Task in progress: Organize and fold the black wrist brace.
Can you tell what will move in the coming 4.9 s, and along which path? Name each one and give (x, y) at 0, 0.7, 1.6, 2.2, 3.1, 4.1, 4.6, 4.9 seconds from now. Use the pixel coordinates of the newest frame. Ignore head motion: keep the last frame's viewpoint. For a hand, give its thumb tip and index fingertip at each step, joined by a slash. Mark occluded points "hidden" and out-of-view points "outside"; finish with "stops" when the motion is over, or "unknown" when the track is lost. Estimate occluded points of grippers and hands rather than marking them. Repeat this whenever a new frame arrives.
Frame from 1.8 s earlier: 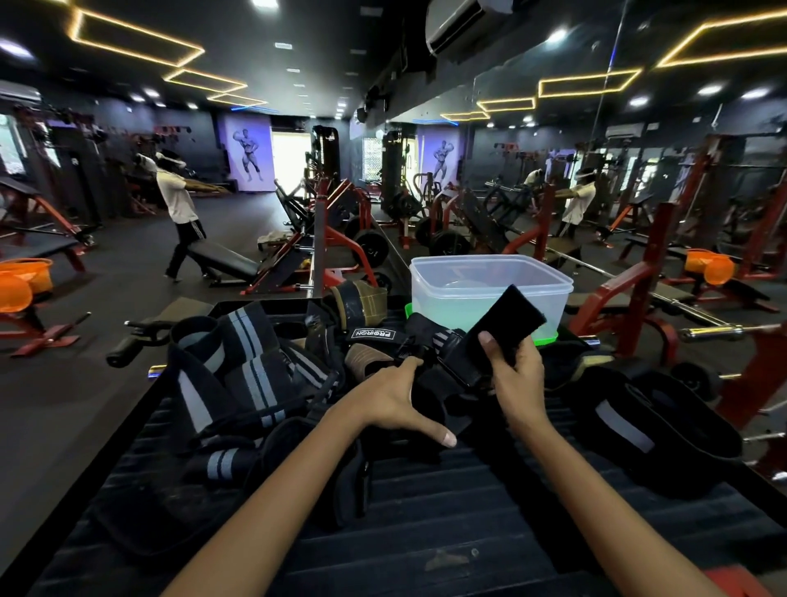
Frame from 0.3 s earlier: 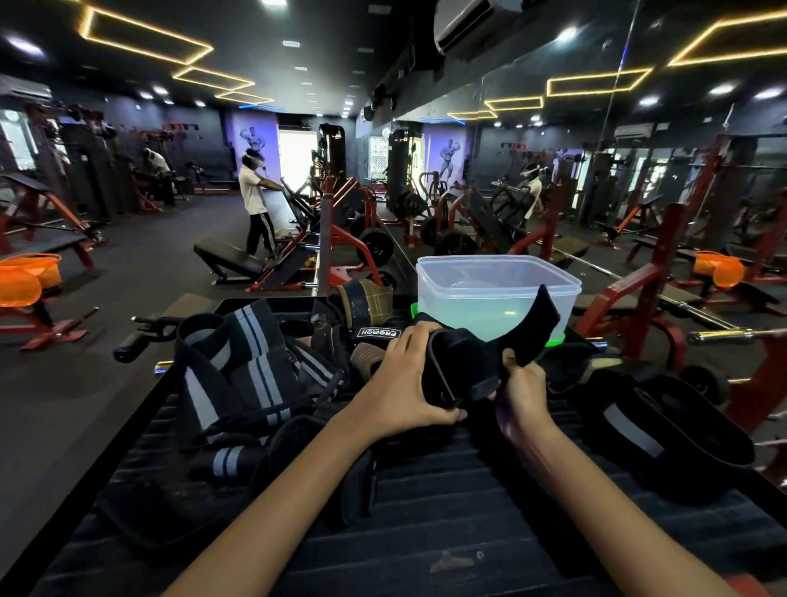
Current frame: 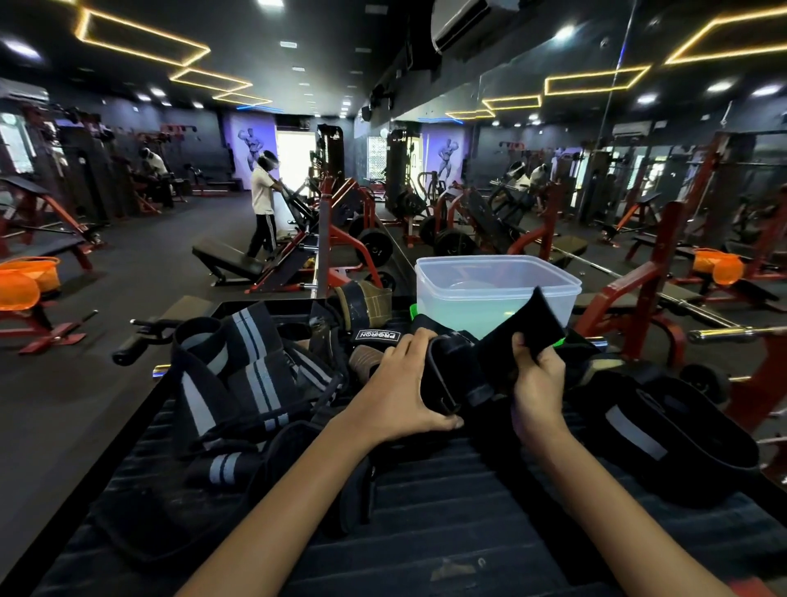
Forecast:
black wrist brace with Train Hard logo: (465, 367) (457, 395) (454, 407) (457, 408) (455, 409) (435, 375) (438, 382) (433, 374)
left hand: (464, 421)/(445, 343) (456, 416)/(426, 366) (448, 431)/(444, 381) (441, 436)/(455, 381) (437, 434)/(442, 412) (437, 414)/(424, 345) (425, 426)/(427, 348) (421, 420)/(424, 347)
right hand: (512, 332)/(503, 337) (462, 379)/(446, 349) (482, 355)/(462, 344) (476, 364)/(452, 357) (474, 363)/(454, 367) (467, 382)/(451, 360) (477, 377)/(471, 361) (498, 347)/(488, 334)

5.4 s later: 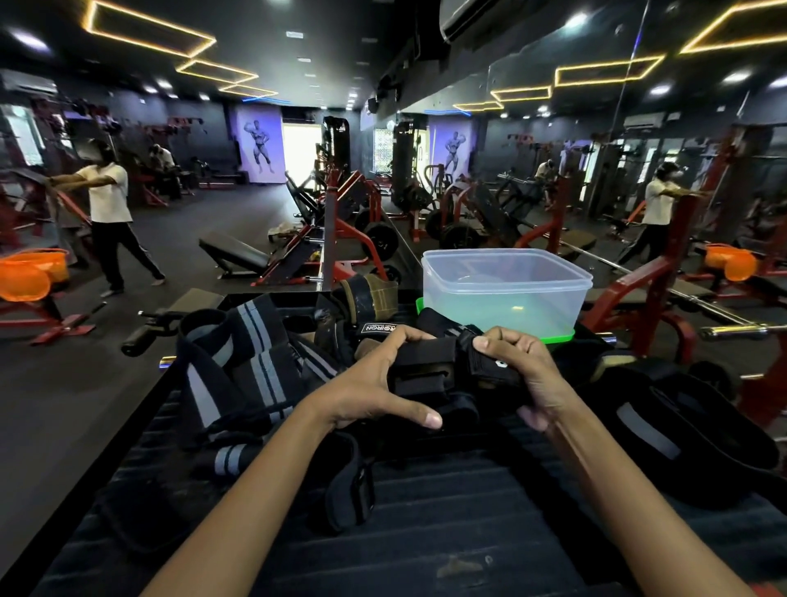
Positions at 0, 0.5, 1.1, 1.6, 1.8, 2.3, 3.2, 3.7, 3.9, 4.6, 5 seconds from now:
black wrist brace with Train Hard logo: (449, 375) (444, 389) (429, 373) (434, 352) (441, 369) (439, 392) (503, 406) (493, 405) (495, 407) (462, 377) (462, 377)
black wrist brace with Train Hard logo: (341, 478) (341, 478) (341, 478) (341, 478) (341, 478) (341, 478) (341, 478) (341, 478) (341, 478) (312, 454) (354, 400)
left hand: (435, 423)/(436, 350) (437, 432)/(437, 360) (433, 411)/(428, 345) (425, 381)/(421, 320) (438, 368)/(440, 329) (447, 433)/(434, 351) (444, 419)/(445, 388) (439, 415)/(441, 382) (436, 408)/(439, 376) (315, 436)/(321, 420) (339, 388)/(349, 380)
right hand: (471, 346)/(490, 359) (451, 365)/(464, 372) (451, 323)/(457, 337) (464, 324)/(445, 337) (458, 322)/(464, 354) (443, 352)/(439, 347) (490, 410)/(502, 373) (482, 411)/(493, 363) (485, 400)/(495, 356) (326, 492)/(321, 413) (363, 350)/(378, 380)

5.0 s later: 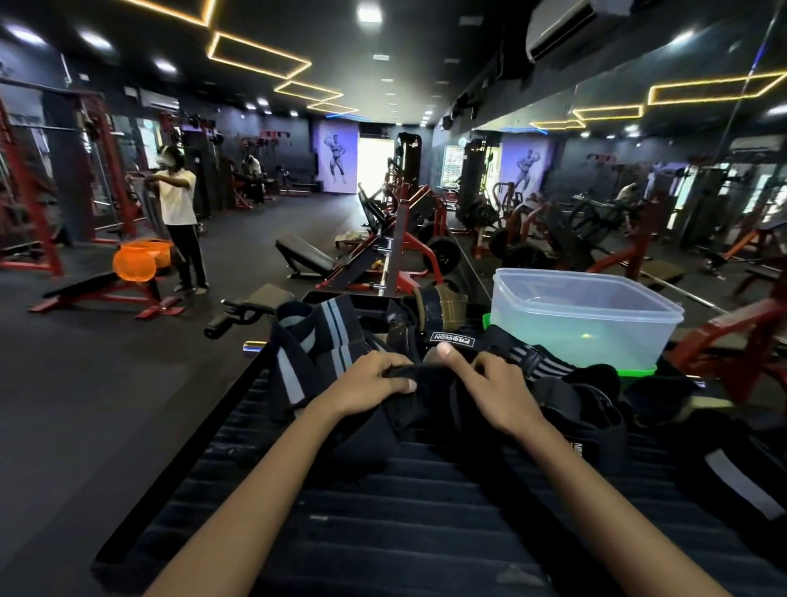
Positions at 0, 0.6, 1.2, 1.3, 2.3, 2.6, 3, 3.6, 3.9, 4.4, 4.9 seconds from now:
black wrist brace with Train Hard logo: (424, 400) (426, 387) (427, 380) (427, 370) (421, 399) (421, 400) (412, 404) (405, 401) (402, 405) (406, 396) (415, 383)
left hand: (412, 387)/(420, 381) (410, 389)/(427, 354) (408, 370)/(412, 366) (410, 370)/(411, 364) (404, 399)/(397, 409) (405, 406)/(391, 402) (391, 405)/(378, 391) (420, 414)/(423, 365) (431, 401)/(403, 380) (417, 372)/(397, 359) (403, 352)/(403, 336)
right hand: (440, 353)/(450, 384) (444, 376)/(441, 361) (466, 366)/(448, 350) (465, 389)/(444, 339) (440, 406)/(428, 373) (438, 403)/(431, 381) (430, 389)/(426, 398) (423, 443)/(433, 394) (418, 429)/(429, 387) (414, 396)/(427, 360) (434, 391)/(440, 356)

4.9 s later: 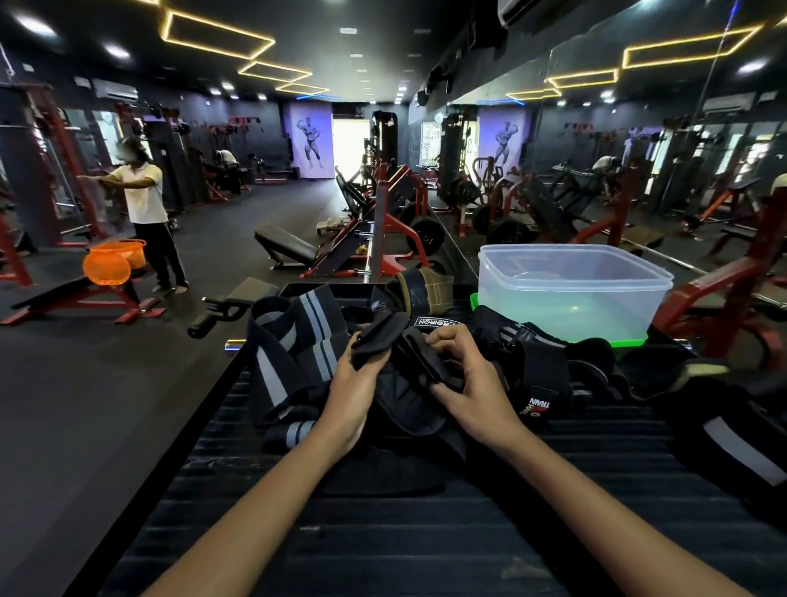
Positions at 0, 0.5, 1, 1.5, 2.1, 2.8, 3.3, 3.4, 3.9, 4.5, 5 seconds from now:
black wrist brace with Train Hard logo: (403, 375) (416, 392) (434, 386) (425, 399) (436, 389) (425, 390) (432, 401) (432, 400) (418, 392) (413, 350) (386, 334)
left hand: (388, 344)/(387, 326) (420, 407)/(416, 353) (430, 426)/(410, 356) (444, 439)/(436, 358) (436, 428)/(432, 344) (453, 426)/(429, 369) (461, 435)/(451, 373) (458, 435)/(453, 365) (418, 427)/(417, 371) (397, 381)/(387, 331) (384, 365)/(362, 302)
right hand: (423, 382)/(428, 346) (445, 394)/(423, 366) (511, 329)/(489, 319) (440, 376)/(446, 364) (472, 362)/(488, 367) (416, 386)/(431, 354) (431, 387)/(428, 379) (443, 379)/(443, 377) (508, 380)/(494, 342) (539, 346)/(523, 326) (437, 360)/(432, 346)

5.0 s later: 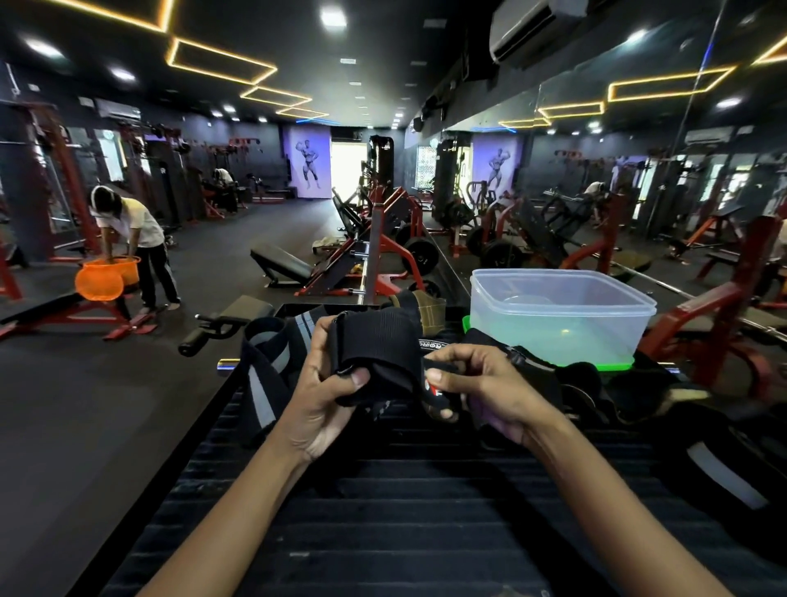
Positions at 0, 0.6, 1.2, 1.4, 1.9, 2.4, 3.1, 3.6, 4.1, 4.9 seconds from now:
black wrist brace with Train Hard logo: (531, 388) (531, 388) (531, 388) (531, 388) (531, 388) (531, 388) (599, 433) (546, 443) (547, 478) (547, 478)
black wrist brace with Train Hard logo: (379, 357) (400, 368) (391, 384) (392, 385) (424, 402) (504, 406) (504, 405) (468, 416) (470, 414) (469, 406)
left hand: (376, 388)/(356, 326) (406, 417)/(379, 324) (393, 384)/(386, 344) (397, 385)/(395, 354) (422, 409)/(417, 362) (478, 396)/(483, 379) (538, 436)/(508, 374) (501, 446)/(472, 380) (498, 458)/(470, 387) (452, 454)/(435, 367)
right hand: (428, 384)/(423, 369) (445, 365)/(438, 345) (417, 377)/(420, 349) (425, 376)/(428, 359) (422, 416)/(418, 350) (516, 406)/(534, 347) (560, 401)/(608, 393) (528, 400)/(553, 398) (478, 435)/(492, 382) (479, 421)/(477, 405)

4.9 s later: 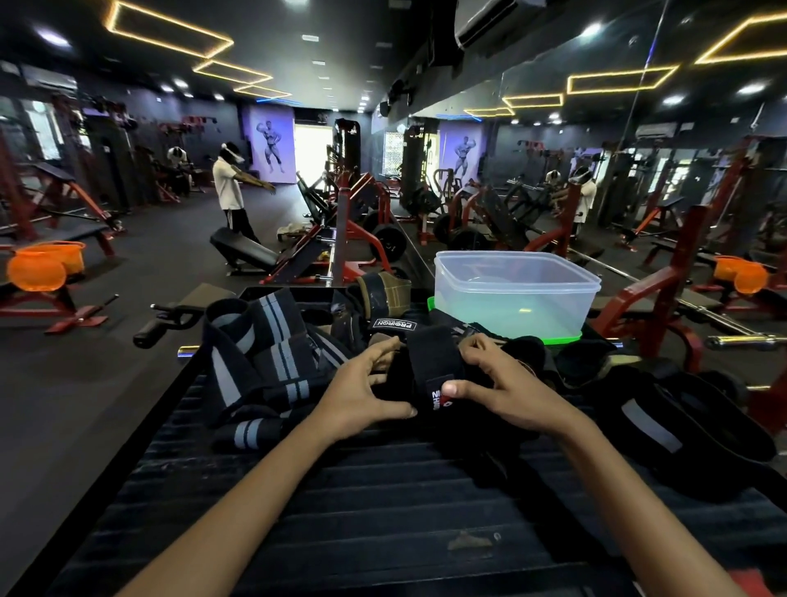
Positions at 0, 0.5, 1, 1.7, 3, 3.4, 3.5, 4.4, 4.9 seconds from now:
black wrist brace with Train Hard logo: (498, 433) (498, 433) (498, 433) (498, 433) (498, 433) (494, 455) (495, 452) (199, 496) (181, 505)
black wrist brace with Train Hard logo: (430, 375) (426, 375) (437, 359) (379, 356) (94, 526) (96, 524) (96, 523) (100, 517) (88, 520)
left hand: (415, 420)/(399, 342) (414, 407)/(402, 387) (418, 402)/(411, 367) (341, 387)/(352, 357) (76, 547)/(88, 461) unknown
right hand: (439, 387)/(438, 373) (424, 375)/(426, 357) (443, 344)/(437, 342) (362, 414)/(394, 329) (237, 541)/(234, 431) (505, 500)/(472, 403) (500, 499)/(474, 397) (207, 547)/(176, 440) (197, 547)/(197, 428)

